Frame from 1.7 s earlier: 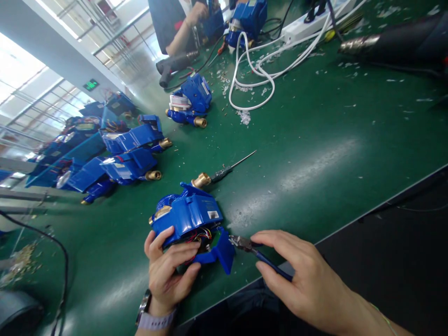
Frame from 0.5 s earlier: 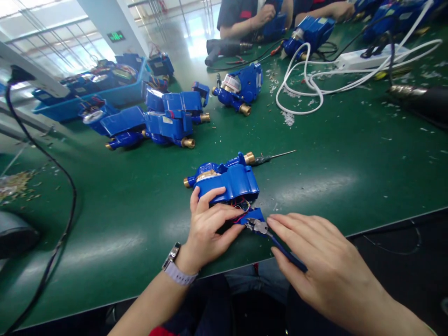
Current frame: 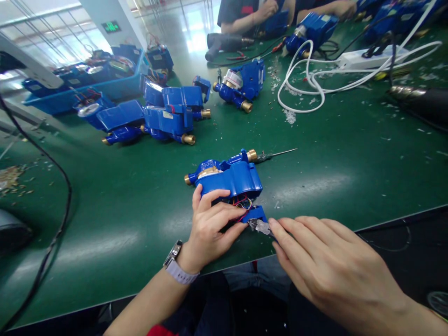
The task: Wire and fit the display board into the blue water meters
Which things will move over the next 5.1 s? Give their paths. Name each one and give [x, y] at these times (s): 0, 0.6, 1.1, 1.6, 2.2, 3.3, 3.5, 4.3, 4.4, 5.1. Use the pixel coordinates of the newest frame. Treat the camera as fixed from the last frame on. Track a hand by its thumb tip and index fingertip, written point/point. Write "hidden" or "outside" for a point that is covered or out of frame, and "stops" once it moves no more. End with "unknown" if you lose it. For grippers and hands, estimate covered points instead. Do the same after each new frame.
blue-handled cutting pliers: [267, 231] [281, 233] [267, 228] [281, 228] [297, 207] [300, 201] stops
blue water meter body: [227, 179] [227, 179] [227, 178] [226, 179] [227, 180] [229, 181] [233, 179] [241, 178] [241, 178] [236, 179]
display board in blue holder: [253, 217] [253, 216] [253, 216] [255, 217] [256, 216] [253, 218] [254, 217] [262, 216] stops
left hand: [245, 219]/[246, 214] [245, 218]/[245, 212] [245, 218]/[245, 213] [245, 218]/[244, 212] [239, 221]/[240, 219] [234, 216]/[234, 219] [238, 216]/[239, 221] [248, 221]/[252, 221] [249, 225]/[249, 229] [246, 218]/[243, 223]
right hand: [284, 241]/[269, 225] [285, 233]/[273, 221] [285, 239]/[270, 221] [288, 229]/[275, 218] [298, 208]/[293, 196] [259, 231]/[262, 202] [256, 236]/[262, 201] [257, 223]/[262, 200] stops

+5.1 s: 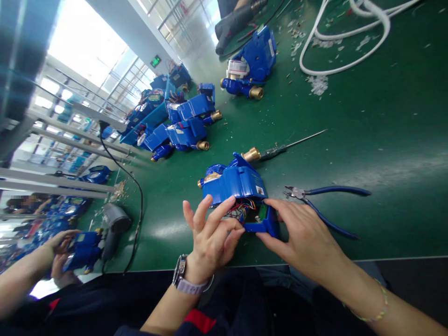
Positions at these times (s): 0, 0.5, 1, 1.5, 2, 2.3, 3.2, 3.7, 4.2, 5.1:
display board in blue holder: [264, 220] [262, 221] [261, 221] [261, 222] [261, 222] [261, 222] [259, 223] [243, 229] [235, 228] [212, 210]
left hand: [237, 225]/[239, 229] [248, 235]/[240, 225] [243, 228]/[241, 226] [239, 229]/[240, 228] [239, 234]/[238, 231] [236, 227]/[237, 231] [234, 232]/[225, 237] [236, 250]/[224, 243] [234, 238]/[232, 226] [197, 212]/[212, 199]
right hand: [261, 227]/[265, 203] [260, 228]/[265, 203] [257, 233]/[265, 203] [256, 234]/[263, 205] [258, 231]/[264, 205] [259, 231]/[264, 205] [257, 235]/[264, 206] [261, 250]/[258, 228] [261, 273]/[248, 243] [266, 246]/[257, 227]

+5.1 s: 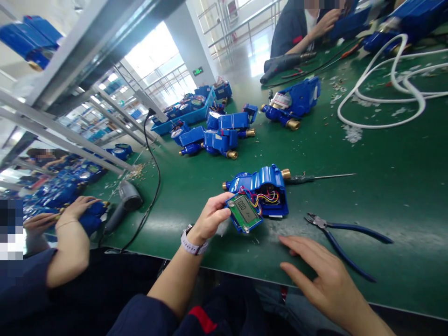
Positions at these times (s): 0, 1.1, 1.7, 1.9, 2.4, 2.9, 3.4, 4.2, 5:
display board in blue holder: [244, 212] [254, 236] [253, 237] [250, 234] [262, 235] [257, 236] stops
left hand: [232, 210]/[242, 203] [245, 234]/[257, 224] [243, 241]/[257, 221] [243, 240]/[253, 216] [250, 240]/[251, 221] [243, 204]/[241, 180] [234, 199]/[238, 175] [235, 202]/[235, 177] [231, 205]/[228, 190]
right hand: [286, 260]/[280, 240] [246, 251]/[246, 224] [262, 267]/[264, 223] [267, 270]/[271, 223] [266, 247]/[273, 218] [263, 251]/[266, 220] [286, 242]/[291, 240] [262, 251]/[276, 235] [263, 251]/[279, 242]

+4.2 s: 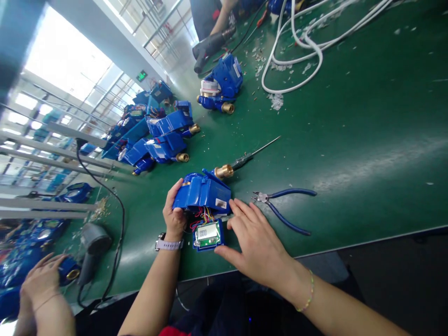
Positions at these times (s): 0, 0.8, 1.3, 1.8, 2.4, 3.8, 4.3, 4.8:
blue water meter body: [203, 193] [196, 197] [195, 196] [195, 196] [195, 196] [197, 186] [193, 161] [183, 168]
display board in blue holder: [208, 234] [209, 237] [214, 231] [212, 228] [211, 231] [191, 206] [183, 143] [188, 178]
left hand: [177, 212]/[181, 183] [174, 216]/[172, 201] [214, 251]/[210, 223] [203, 240]/[219, 225] [198, 226]/[217, 226] [178, 193]/[187, 191] [168, 146]/[171, 149] [173, 172]/[181, 169]
right hand: [215, 248]/[227, 227] [219, 246]/[230, 232] [225, 239]/[221, 219] [225, 236]/[221, 206] [224, 238]/[216, 209] [226, 231]/[222, 219] [231, 228]/[227, 213] [229, 229]/[225, 218]

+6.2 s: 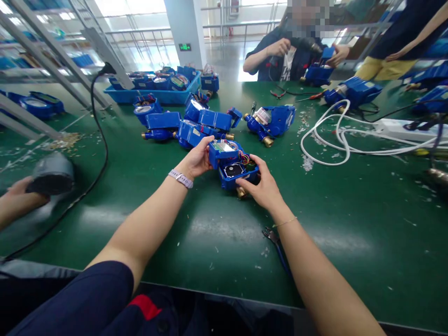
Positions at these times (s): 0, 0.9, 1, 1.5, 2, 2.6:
blue water meter body: [237, 168] [235, 168] [235, 168] [235, 168] [233, 168] [220, 172]
display board in blue holder: [225, 152] [220, 152] [219, 152] [220, 152] [212, 158] [205, 196]
left hand: [214, 137]/[221, 144] [209, 134]/[220, 138] [209, 134]/[222, 139] [210, 133]/[221, 140] [202, 148]/[213, 151] [196, 188]/[205, 185]
right hand: [238, 180]/[249, 156] [237, 181]/[252, 154] [236, 179]/[251, 154] [253, 170]/[251, 152] [251, 172]/[256, 154] [231, 186]/[240, 168]

